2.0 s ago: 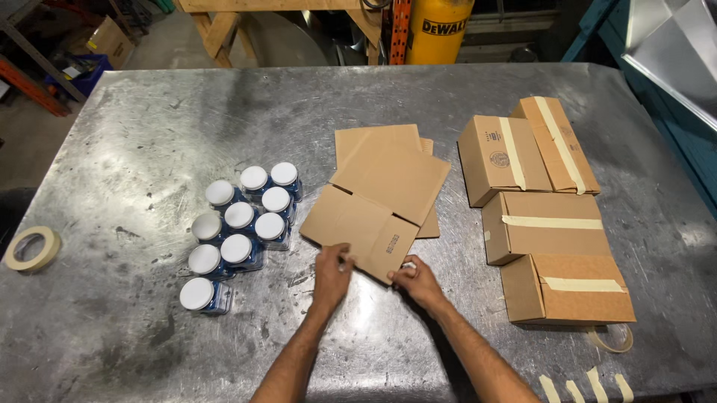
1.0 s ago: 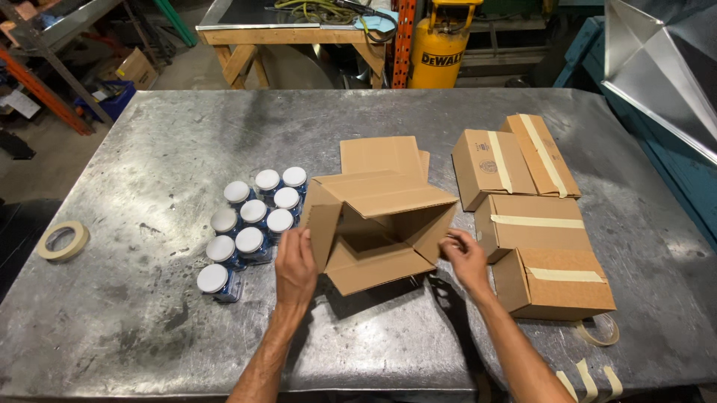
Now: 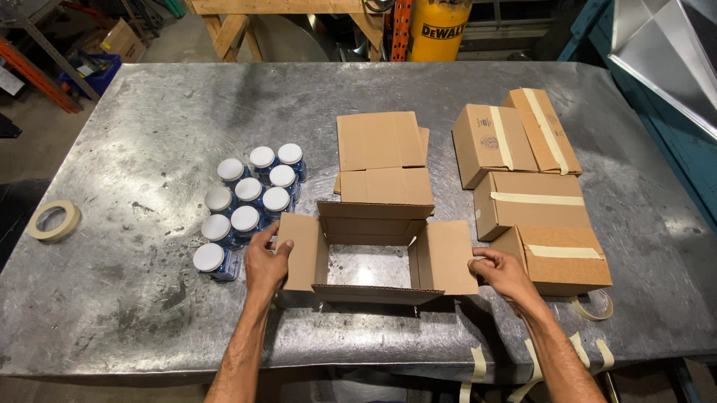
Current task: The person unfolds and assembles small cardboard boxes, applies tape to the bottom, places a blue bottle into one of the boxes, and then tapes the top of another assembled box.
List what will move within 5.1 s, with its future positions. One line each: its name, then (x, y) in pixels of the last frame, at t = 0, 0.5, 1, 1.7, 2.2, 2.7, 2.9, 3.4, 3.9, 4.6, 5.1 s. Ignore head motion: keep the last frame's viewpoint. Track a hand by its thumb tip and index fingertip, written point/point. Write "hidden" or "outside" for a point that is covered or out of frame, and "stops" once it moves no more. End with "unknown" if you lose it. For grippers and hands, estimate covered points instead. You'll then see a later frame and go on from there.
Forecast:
left hand: (290, 246)/(278, 224) (293, 244)/(281, 223) (298, 244)/(291, 238) (299, 249)/(284, 227) (299, 249)/(286, 226) (294, 250)/(277, 234) (293, 251)/(274, 228) (298, 251)/(283, 233) (293, 261)/(269, 238) (299, 297)/(312, 272) (328, 274)/(303, 221)
right hand: (474, 266)/(468, 250) (472, 263)/(470, 250) (468, 260)/(471, 250) (472, 263)/(473, 252) (471, 262)/(476, 253) (466, 268)/(470, 256) (470, 264)/(472, 253) (470, 268)/(473, 257) (468, 264)/(471, 251) (469, 263)/(478, 249) (468, 269)/(481, 243)

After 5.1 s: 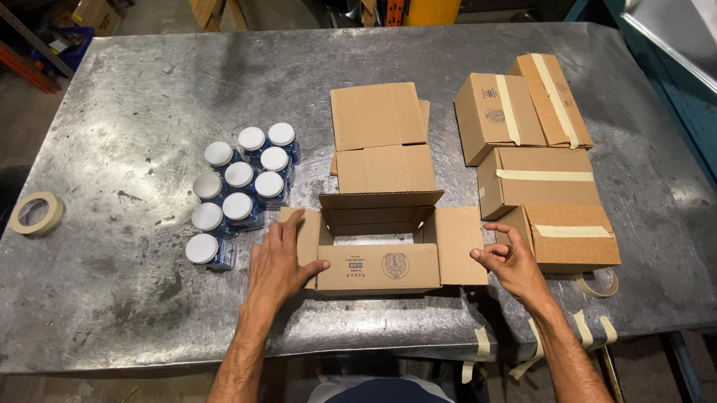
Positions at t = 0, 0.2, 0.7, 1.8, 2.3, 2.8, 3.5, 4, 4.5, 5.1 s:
small brown cardboard box: (379, 246) (377, 245) (379, 244) (381, 261) (380, 248) stops
left hand: (328, 265)/(300, 210) (329, 271)/(303, 194) (332, 270)/(315, 192) (346, 314)/(319, 233) (316, 264)/(288, 215) (323, 264)/(305, 229) (326, 258)/(315, 246) (338, 258)/(322, 246) (337, 261)/(329, 247) (323, 268)/(320, 244)
right hand: (475, 254)/(488, 227) (475, 253)/(488, 225) (476, 251)/(488, 222) (475, 250)/(480, 230) (475, 251)/(482, 227) (465, 247)/(477, 215) (456, 245)/(464, 214) (450, 248)/(456, 225) (454, 239)/(429, 246) (451, 266)/(427, 257)

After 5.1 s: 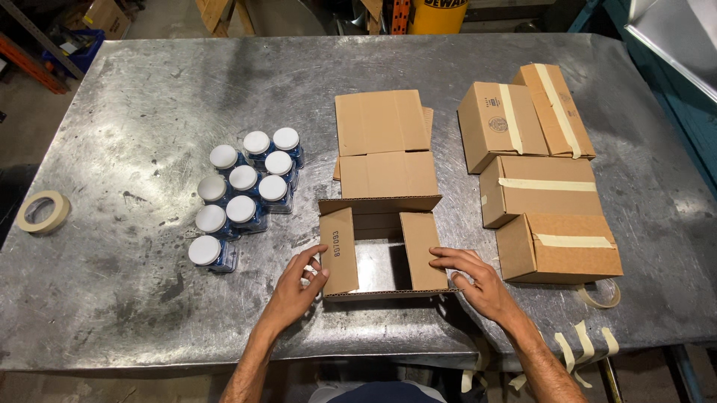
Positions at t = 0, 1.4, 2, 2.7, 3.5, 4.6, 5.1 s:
left hand: (325, 271)/(323, 248) (346, 273)/(330, 220) (334, 265)/(340, 238) (337, 259)/(330, 231) (340, 256)/(336, 231) (342, 262)/(336, 242) (304, 296)/(301, 284)
right hand: (453, 273)/(429, 263) (434, 280)/(464, 222) (432, 242)/(446, 229) (435, 250)/(429, 231) (439, 255)/(431, 237) (438, 255)/(422, 228) (437, 251)/(423, 226)

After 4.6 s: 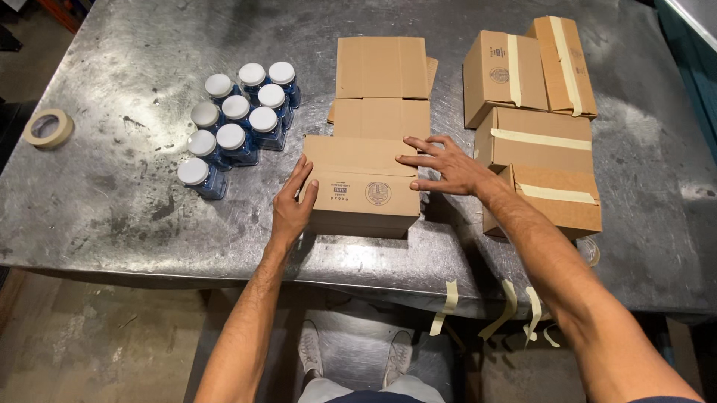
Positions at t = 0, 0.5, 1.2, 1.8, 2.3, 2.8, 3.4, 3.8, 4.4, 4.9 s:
strip of masking tape: (447, 307) (447, 307) (446, 309) (432, 310) (375, 260) (314, 198) (314, 196) (314, 197) (323, 192) (374, 188)
left hand: (316, 184)/(313, 164) (277, 212)/(276, 202) (441, 325)/(434, 324) (404, 339)/(411, 337) (343, 231)/(357, 223) (317, 174)/(317, 169) (312, 169)/(293, 166) (310, 181)/(315, 175) (331, 178)/(329, 167) (368, 179)/(376, 171)

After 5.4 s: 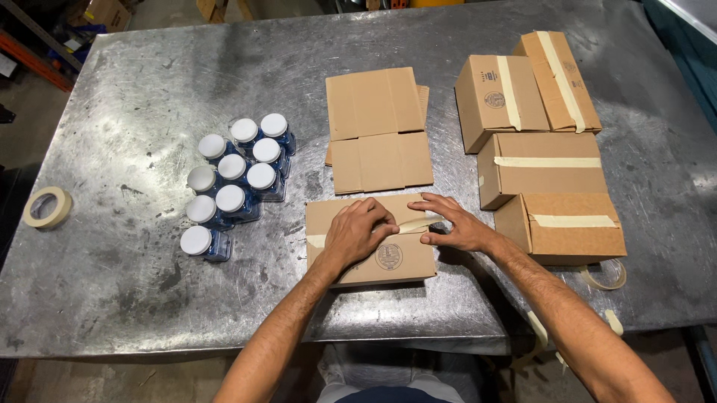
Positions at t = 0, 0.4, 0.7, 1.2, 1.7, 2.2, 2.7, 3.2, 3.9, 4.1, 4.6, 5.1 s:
small brown cardboard box: (371, 241) (371, 239) (371, 240) (370, 241) (368, 239) (368, 240) (364, 238) (368, 237) (364, 223) (367, 236) (376, 246) (363, 245)
strip of masking tape: (400, 228) (396, 235) (391, 234) (380, 235) (367, 234) (368, 233) (362, 232) (366, 232) hidden hidden hidden hidden
left hand: (397, 228)/(390, 224) (398, 227)/(390, 228) (411, 232)/(393, 212) (409, 230)/(394, 214) (318, 232)/(301, 211) (303, 228)/(303, 210) (294, 230)/(301, 212) (302, 226)/(321, 252) (311, 274)/(314, 225) (306, 270)/(318, 256) (345, 263)/(312, 237) (293, 260)/(287, 242)
right hand: (423, 242)/(414, 207) (423, 241)/(414, 206) (423, 243)/(413, 209) (427, 229)/(414, 207) (425, 234)/(409, 202) (428, 233)/(410, 201) (419, 227)/(424, 183) (434, 208)/(429, 211) (449, 214)/(424, 212) (440, 241)/(427, 233) (450, 246)/(446, 240) (413, 251)/(406, 238)

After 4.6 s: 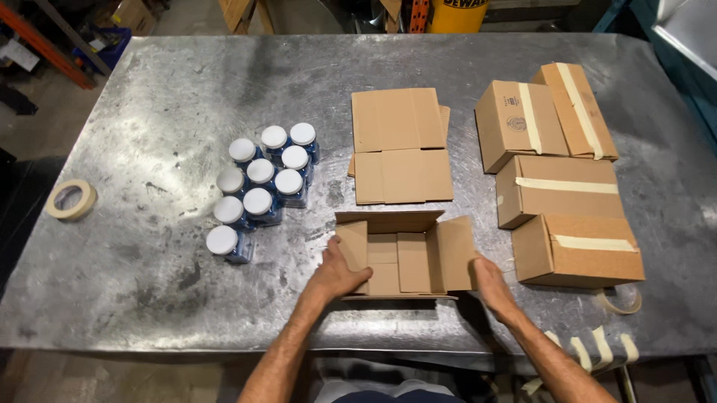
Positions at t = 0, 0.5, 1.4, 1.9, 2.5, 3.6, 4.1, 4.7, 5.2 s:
small brown cardboard box: (401, 256) (387, 256) (386, 245) (386, 260) stops
blue bottle with white lid: (229, 244) (229, 244) (229, 244) (229, 244) (229, 244) (243, 222) (389, 258) stops
left hand: (373, 271)/(340, 244) (315, 266)/(309, 248) (338, 272)/(321, 246) (352, 317)/(322, 254) (357, 317)/(324, 258) (258, 227)/(221, 214) (400, 270)/(386, 243) (310, 303)/(346, 290) (336, 328)/(351, 311)
right hand: (475, 261)/(468, 255) (439, 264)/(432, 250) (433, 253)/(426, 216) (432, 229)/(424, 212) (425, 222)/(419, 211) (427, 219)/(420, 209) (429, 220)/(422, 211) (434, 221)/(425, 207) (455, 251)/(455, 235)

